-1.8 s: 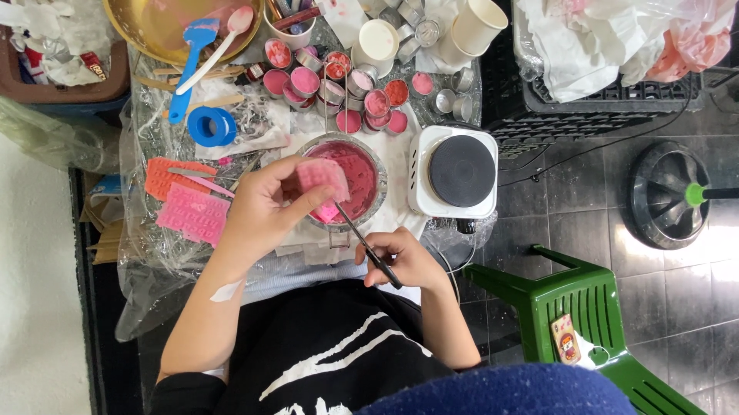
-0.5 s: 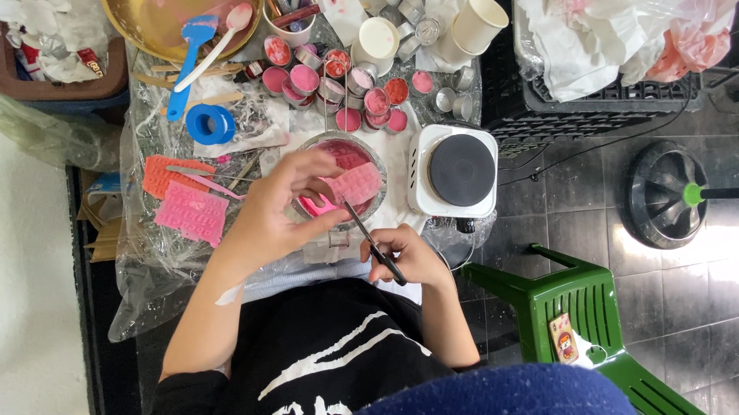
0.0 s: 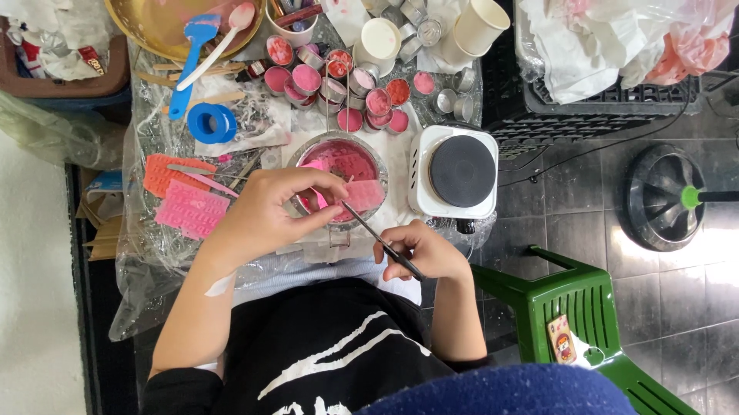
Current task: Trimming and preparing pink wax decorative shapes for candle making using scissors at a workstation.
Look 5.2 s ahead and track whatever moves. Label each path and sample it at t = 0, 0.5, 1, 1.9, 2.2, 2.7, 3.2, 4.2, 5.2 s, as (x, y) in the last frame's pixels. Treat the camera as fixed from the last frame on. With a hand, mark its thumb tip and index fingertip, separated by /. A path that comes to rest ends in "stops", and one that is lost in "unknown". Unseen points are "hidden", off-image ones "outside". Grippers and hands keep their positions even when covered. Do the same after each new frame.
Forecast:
black-handled scissors: (383, 243) (410, 242) (406, 240) (412, 177) (398, 172) (404, 167) (401, 202) (402, 196) (403, 182)
small pale pink textured wax piece: (361, 195) (362, 207) (363, 212) (347, 196) (347, 189) (351, 187) (332, 175) (337, 202) (352, 209)
left hand: (337, 210)/(340, 193) (338, 221)/(347, 204) (345, 224)/(352, 203) (329, 205)/(331, 190) (303, 201)/(304, 188) (289, 214)/(278, 178) (323, 196)/(318, 171) (341, 199)/(340, 188) (349, 209)/(353, 203)
right hand: (384, 280)/(382, 263) (413, 277)/(410, 258) (420, 276)/(411, 259) (375, 213)/(393, 179) (357, 189)/(378, 174) (364, 187)/(380, 174) (378, 227)/(380, 206) (357, 214)/(381, 190) (358, 211)/(378, 181)

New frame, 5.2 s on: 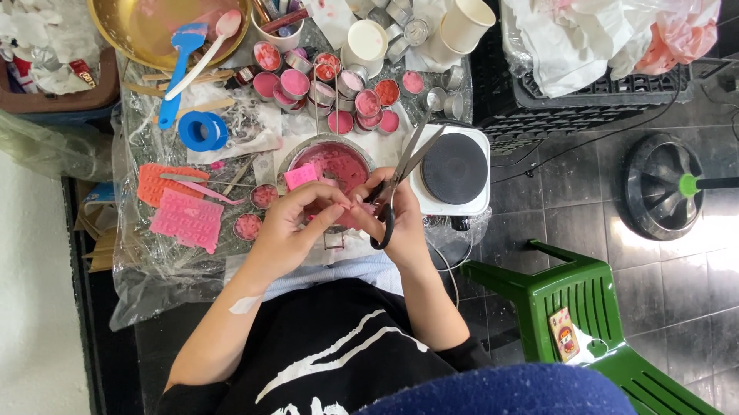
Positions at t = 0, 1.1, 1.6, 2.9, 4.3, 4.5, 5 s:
black-handled scissors: (395, 182) (394, 187) (395, 193) (372, 184) (389, 178) stops
small pale pink textured wax piece: (345, 211) (340, 211) (341, 210) (339, 219) (332, 212) (329, 206) (322, 196)
left hand: (342, 211)/(345, 204) (345, 204)/(341, 201) (327, 190)/(331, 185) (286, 196)/(287, 188) (326, 213)/(331, 192) (329, 209)/(330, 181) (318, 197)/(317, 172)
right hand: (351, 212)/(371, 182) (349, 209)/(369, 185) (354, 207)/(375, 187) (346, 204)/(353, 184) (353, 207)/(365, 181) (349, 210)/(363, 184) (354, 196)/(372, 179)

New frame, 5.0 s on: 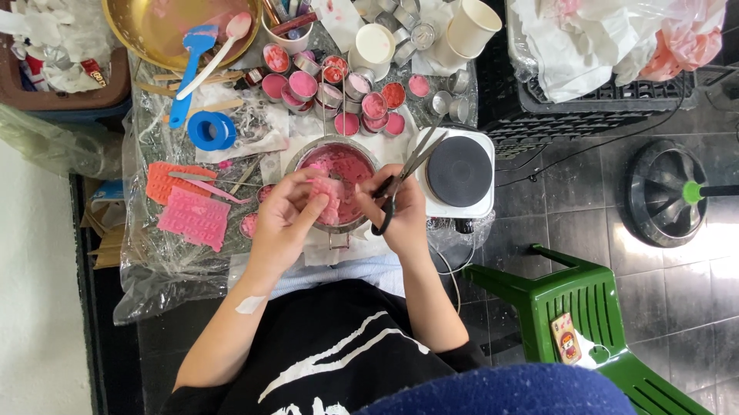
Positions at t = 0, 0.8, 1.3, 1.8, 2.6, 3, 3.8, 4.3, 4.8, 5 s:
black-handled scissors: (396, 181) (394, 182) (394, 181) (393, 183) (397, 185) (387, 187) (375, 250) stops
small pale pink textured wax piece: (327, 197) (329, 190) (327, 192) (335, 193) (329, 197) (319, 193) (310, 181) (317, 184) (329, 192) (328, 189)
left hand: (323, 198)/(322, 173) (335, 201)/(318, 170) (330, 199)/(323, 172) (335, 201)/(336, 179) (327, 196)/(324, 182) (320, 194)/(312, 177) (312, 183)/(321, 164) (319, 188)/(327, 169) (331, 191)/(343, 175) (334, 189)/(346, 174)
right hand: (359, 197)/(377, 181) (355, 205)/(372, 184) (357, 202)/(376, 182) (354, 208)/(372, 185) (356, 206)/(376, 188) (359, 195)/(377, 178) (370, 279)/(359, 259) (369, 278)/(360, 259) stops

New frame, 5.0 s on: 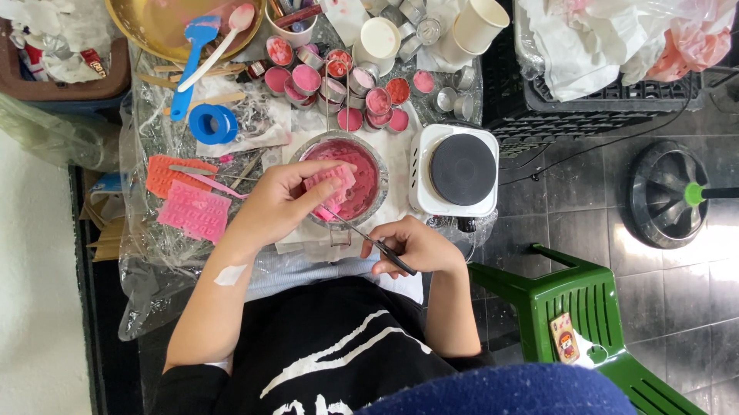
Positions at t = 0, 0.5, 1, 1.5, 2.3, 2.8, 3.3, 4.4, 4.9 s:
black-handled scissors: (378, 246) (380, 239) (379, 239) (379, 240) (380, 178) (383, 172) (389, 172) (389, 174) (384, 177)
small pale pink textured wax piece: (331, 186) (335, 182) (326, 198) (325, 200) (330, 201) (336, 185) (342, 182) (340, 185) (332, 184)
left hand: (337, 186)/(349, 171) (335, 215)/(345, 168) (323, 220)/(339, 182) (318, 225)/(339, 184) (331, 219)/(344, 182) (275, 207)/(274, 161) (245, 188)/(246, 167) (291, 190)/(284, 174) (329, 202)/(324, 178)
right hand: (374, 274)/(367, 258) (376, 268)/(371, 254) (380, 272)/(371, 250) (379, 271)/(370, 251) (358, 203)/(366, 189) (349, 199)/(365, 180) (355, 196)/(372, 177) (349, 200)/(368, 182) (347, 199)/(363, 178)

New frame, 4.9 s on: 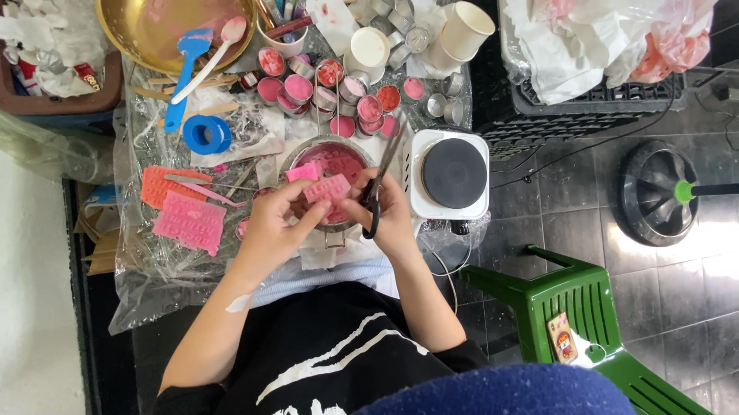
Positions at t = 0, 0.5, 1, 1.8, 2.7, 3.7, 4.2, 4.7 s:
black-handled scissors: (379, 182) (350, 247) (352, 242) (366, 249) (379, 253) (391, 252) stops
small pale pink textured wax piece: (328, 190) (310, 165) (316, 167) (329, 192) (340, 208) (339, 226) (334, 241) (329, 237)
left hand: (325, 208)/(320, 184) (309, 177)/(315, 170) (313, 180)/(319, 175) (311, 195)/(303, 198) (333, 213)/(328, 212) (320, 233)/(328, 218) (322, 248)/(333, 231) (325, 243)/(334, 229)
right hand: (343, 205)/(359, 183) (340, 277)/(337, 255) (345, 274)/(342, 256) (368, 283)/(366, 269) (387, 284)/(379, 277) (411, 283)/(402, 279) (419, 276)/(403, 281) (412, 275)/(400, 277)

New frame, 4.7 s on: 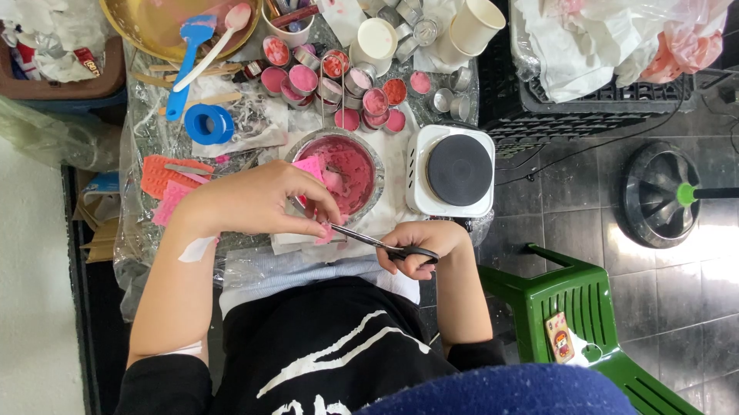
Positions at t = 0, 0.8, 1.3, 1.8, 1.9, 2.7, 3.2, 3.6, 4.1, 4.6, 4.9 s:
black-handled scissors: (387, 247) (382, 204) (387, 193) (384, 191) (384, 191) (369, 206) (385, 197) (396, 185) (401, 191) (399, 191) (389, 200)
small pale pink textured wax piece: (328, 232) (318, 271) (318, 271) (324, 261) (325, 259) (335, 241) (336, 219) (336, 224) (335, 230) (337, 219) (323, 198)
left hand: (324, 239)/(333, 224) (275, 183)/(275, 172) (306, 277)/(305, 269) (315, 270)/(317, 261) (314, 271)/(315, 266) (322, 253)/(330, 240) (333, 233)/(330, 202) (331, 228)/(335, 210) (333, 223)/(341, 220) (340, 226)/(339, 209) (320, 207)/(322, 188)
right hand: (411, 272)/(399, 273) (381, 224)/(373, 223) (386, 210)/(376, 209) (382, 211)/(372, 209) (382, 213)/(371, 211) (358, 234)/(358, 221) (351, 228)/(367, 212) (356, 217)/(375, 196) (354, 225)/(377, 202) (354, 222)/(378, 199) (369, 228)/(369, 198)

